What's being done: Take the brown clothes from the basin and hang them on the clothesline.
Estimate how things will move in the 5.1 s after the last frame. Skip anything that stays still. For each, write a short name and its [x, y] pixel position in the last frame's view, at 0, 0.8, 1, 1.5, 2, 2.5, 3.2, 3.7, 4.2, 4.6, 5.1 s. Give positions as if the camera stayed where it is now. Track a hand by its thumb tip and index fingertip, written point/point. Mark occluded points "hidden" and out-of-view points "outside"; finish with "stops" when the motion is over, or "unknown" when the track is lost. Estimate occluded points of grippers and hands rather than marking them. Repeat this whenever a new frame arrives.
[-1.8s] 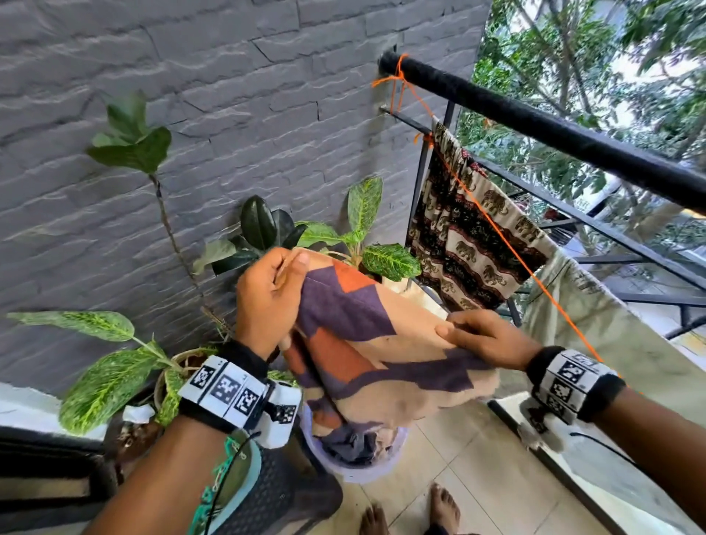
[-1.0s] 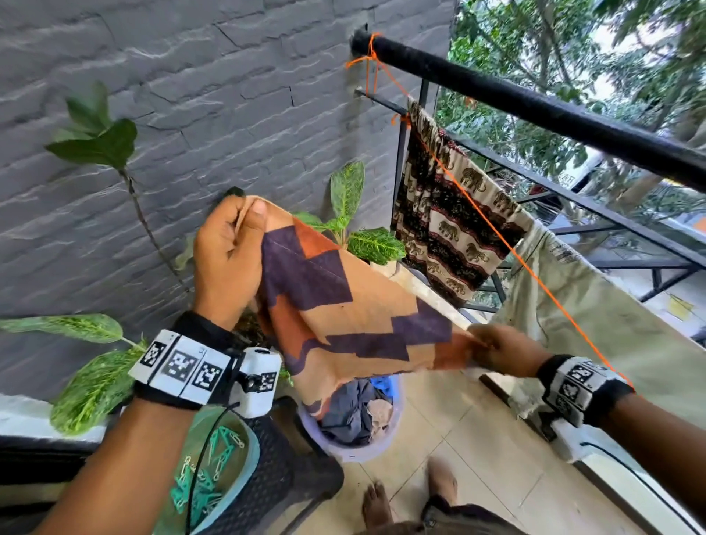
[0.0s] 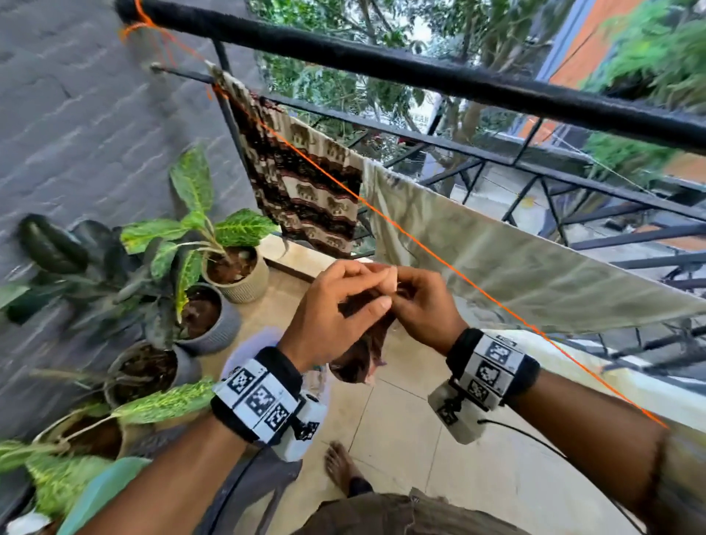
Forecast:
brown, purple and orange patterned cloth: [362, 344] [610, 306] [705, 344] outside outside outside outside outside outside outside outside
left hand: [386, 300]/[388, 268] [498, 405]/[486, 388] [484, 369]/[477, 363] outside outside outside outside outside outside [705, 291]/[696, 284] outside/[687, 307]
right hand: [375, 288]/[366, 279] outside outside outside outside outside outside outside outside outside outside

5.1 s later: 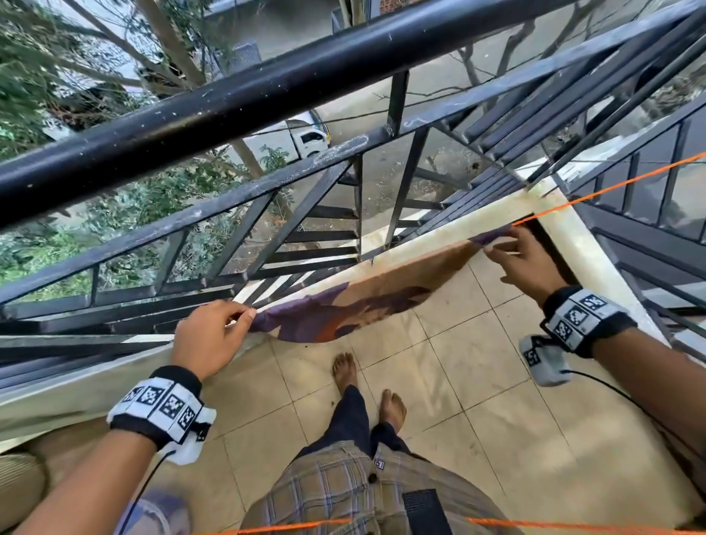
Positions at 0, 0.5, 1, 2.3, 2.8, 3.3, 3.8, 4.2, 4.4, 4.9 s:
brown, purple and orange patterned cloth: [375, 292] [384, 287] [394, 289] [386, 291] [386, 277] [392, 285] [394, 363] stops
left hand: [251, 309]/[250, 314] [243, 314]/[250, 313] [224, 300]/[240, 284] [250, 305]/[253, 314] [252, 298]/[254, 300] [263, 307]/[266, 299] [208, 390]/[210, 370] outside outside outside
right hand: [485, 248]/[492, 238] [514, 231]/[520, 244] [566, 197]/[564, 216] [539, 225]/[517, 221] [536, 215]/[515, 213] [516, 209]/[512, 202] [400, 217]/[401, 214] [105, 458]/[111, 450] outside outside

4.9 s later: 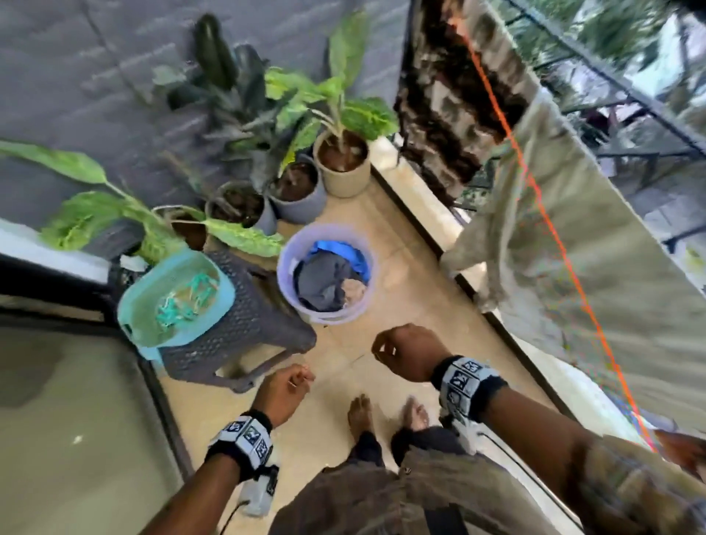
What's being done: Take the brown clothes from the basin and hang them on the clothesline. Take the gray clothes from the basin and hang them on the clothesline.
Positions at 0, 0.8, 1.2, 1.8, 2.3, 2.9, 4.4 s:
gray trousers with red side stripes: [321, 280] [321, 280] [322, 276] [321, 279] [319, 268] [323, 233] [334, 236]
left hand: [303, 387]/[311, 388] [308, 272]/[314, 269] [298, 260]/[287, 253] [303, 262]/[295, 254] [310, 256]/[300, 252] [299, 236]/[312, 226] [316, 198]/[300, 184]
right hand: [378, 356]/[373, 354] [352, 255]/[349, 260] [335, 266]/[334, 256] [331, 269]/[327, 271] [340, 262]/[333, 259] [344, 221]/[342, 207] [414, 240]/[415, 239]

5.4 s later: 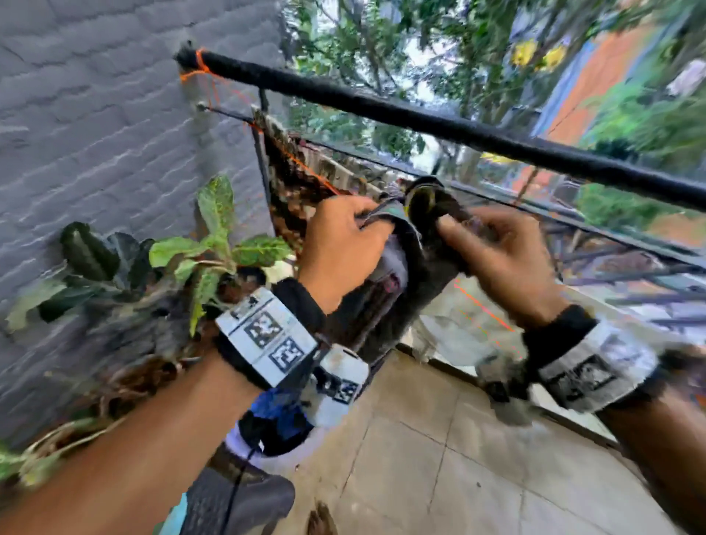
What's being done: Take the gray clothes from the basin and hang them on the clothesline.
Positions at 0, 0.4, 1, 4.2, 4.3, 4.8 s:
gray trousers with red side stripes: [392, 281] [545, 382] [697, 417] outside outside outside
left hand: [393, 220]/[384, 240] [572, 356]/[595, 350] [597, 504]/[510, 384] unknown
right hand: [440, 224]/[442, 247] [575, 366]/[585, 342] outside outside outside outside

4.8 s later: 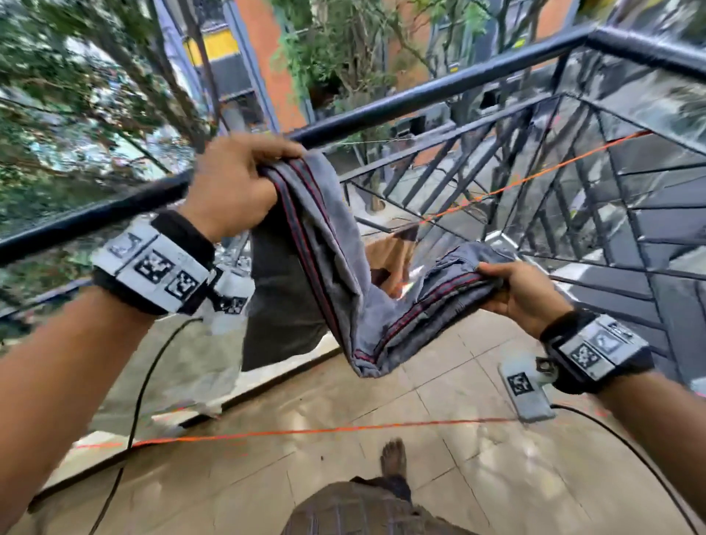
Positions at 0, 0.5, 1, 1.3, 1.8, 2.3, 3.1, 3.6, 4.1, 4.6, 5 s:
gray trousers with red side stripes: [353, 298] [473, 296] [502, 206] [547, 180] [581, 150] [601, 77] [510, 178] [494, 210] [509, 215] [493, 214] [493, 212]
left hand: [270, 181]/[305, 153] [394, 326]/[391, 299] [511, 180]/[495, 163] [548, 144]/[527, 151] [484, 133]/[491, 121] [493, 42]/[501, 41] [461, 164]/[468, 166] [453, 219]/[452, 221] [450, 222]/[443, 228] [444, 245]/[436, 241] [437, 229]/[443, 225]
right hand: [477, 268]/[473, 265] [490, 221]/[503, 216] [500, 146]/[507, 142] [532, 149]/[530, 151] [663, 98]/[671, 72] outside [541, 130]/[543, 124] [540, 184]/[536, 185] [528, 173]/[528, 174] [487, 217]/[489, 216] [501, 203]/[502, 207]

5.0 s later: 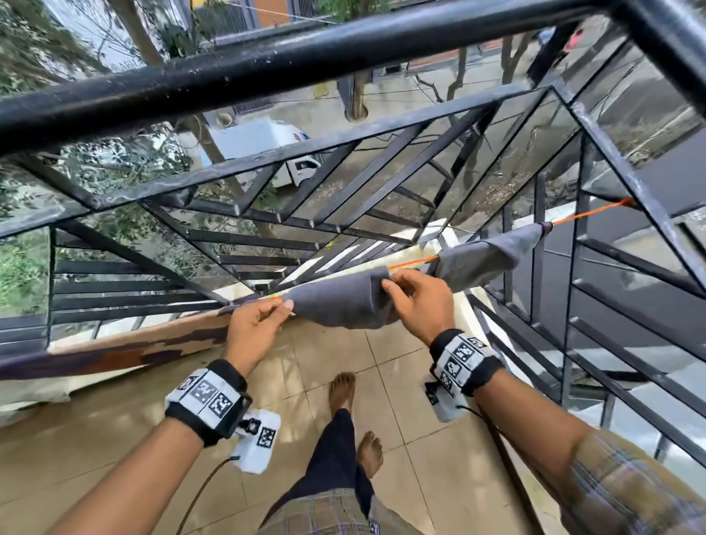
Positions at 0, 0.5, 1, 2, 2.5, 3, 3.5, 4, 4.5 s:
gray trousers with red side stripes: [375, 289] [370, 289] [370, 285] [429, 270] [455, 264] [427, 273] [373, 281] [375, 296] [381, 291]
left hand: [287, 302]/[293, 302] [260, 286]/[273, 282] [284, 305]/[288, 300] [449, 289]/[448, 276] [442, 265]/[439, 274] [407, 277]/[406, 279] [330, 309]/[323, 274] [307, 302]/[300, 293] [282, 287]/[290, 295]
right hand: [386, 281]/[388, 285] [386, 241]/[386, 246] [392, 262]/[394, 264] [542, 227]/[541, 242] [553, 200]/[551, 221] [540, 212]/[545, 227] [386, 284]/[383, 262] [390, 272]/[379, 267] [393, 266]/[390, 266]

